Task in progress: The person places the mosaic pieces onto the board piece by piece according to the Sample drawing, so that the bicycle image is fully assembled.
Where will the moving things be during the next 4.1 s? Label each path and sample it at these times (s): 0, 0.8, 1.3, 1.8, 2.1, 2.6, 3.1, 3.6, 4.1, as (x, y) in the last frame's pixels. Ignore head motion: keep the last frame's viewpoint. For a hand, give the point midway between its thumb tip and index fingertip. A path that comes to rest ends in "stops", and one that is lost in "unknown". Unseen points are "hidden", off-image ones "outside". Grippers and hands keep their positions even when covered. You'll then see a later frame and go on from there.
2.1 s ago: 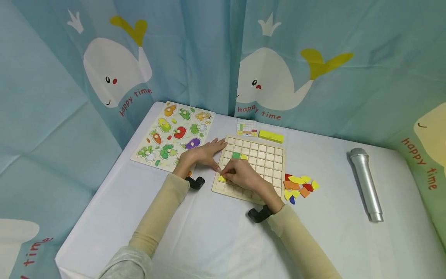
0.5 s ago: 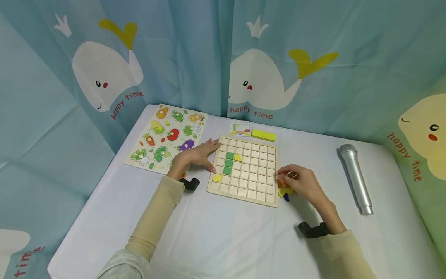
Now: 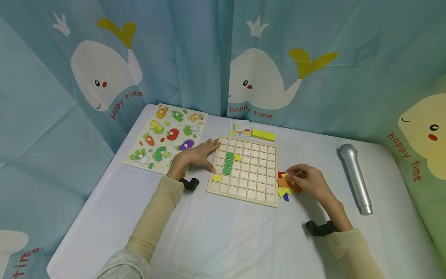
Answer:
yellow quarter-circle mosaic piece: (286, 176) (284, 175) (282, 173) (268, 172) (258, 173) (244, 174) (233, 175) (226, 177) (225, 179)
right hand: (296, 174) (295, 176) (289, 173) (276, 171) (267, 172) (253, 173) (241, 174) (234, 176) (233, 177)

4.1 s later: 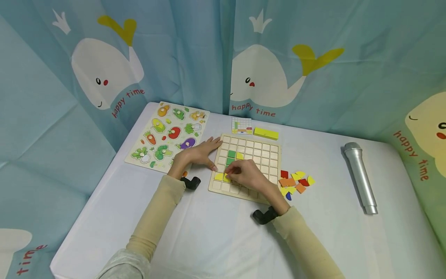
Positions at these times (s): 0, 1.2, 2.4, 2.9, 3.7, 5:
yellow quarter-circle mosaic piece: (284, 191) (284, 191) (284, 191) (284, 190) (284, 189) (238, 181)
right hand: (234, 176) (256, 177) (294, 191) (292, 191) (293, 190) (247, 180)

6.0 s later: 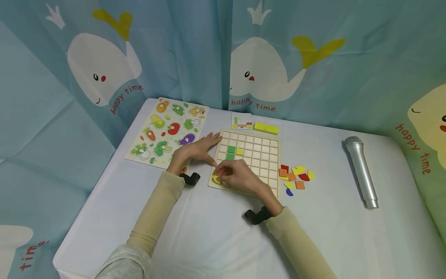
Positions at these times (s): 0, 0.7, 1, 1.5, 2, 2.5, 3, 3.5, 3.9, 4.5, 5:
yellow quarter-circle mosaic piece: (290, 185) (290, 185) (290, 185) (290, 185) (290, 185) (290, 185) (290, 185) (290, 185) (288, 185) (278, 182) (258, 181)
right hand: (225, 177) (223, 179) (224, 180) (228, 178) (248, 178) (275, 181) (297, 185) (299, 186) (298, 186) (286, 185) (267, 182)

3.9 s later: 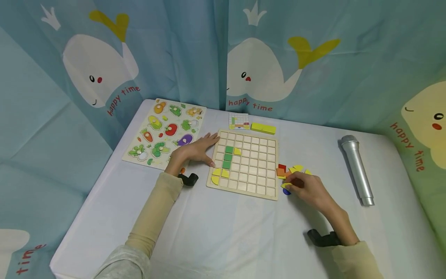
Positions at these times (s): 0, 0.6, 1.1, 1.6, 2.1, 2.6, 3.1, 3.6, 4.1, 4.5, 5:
yellow quarter-circle mosaic piece: (286, 184) (275, 182) (255, 180) (238, 180) (227, 180) (223, 181) stops
right hand: (296, 185) (283, 184) (265, 181) (248, 178) (237, 178) (233, 181) (231, 181) (232, 179) (224, 175) (229, 173) (257, 172)

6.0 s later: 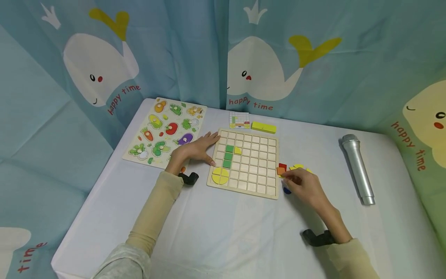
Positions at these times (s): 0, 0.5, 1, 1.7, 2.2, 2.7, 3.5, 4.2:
orange square mosaic piece: (281, 171) (281, 172) (273, 172) (247, 171) (237, 172) stops
right hand: (294, 179) (292, 173) (284, 173) (259, 173) (246, 175) (243, 175) (270, 175) (296, 173)

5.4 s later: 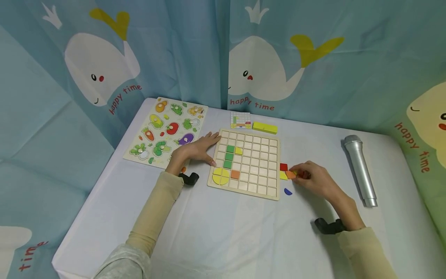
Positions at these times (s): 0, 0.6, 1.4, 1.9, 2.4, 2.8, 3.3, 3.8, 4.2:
orange square mosaic piece: (291, 174) (291, 175) (265, 174) (253, 175) (245, 176) stops
right hand: (301, 176) (303, 178) (277, 176) (264, 178) (255, 179) (254, 178) (272, 179) (292, 182) (305, 184)

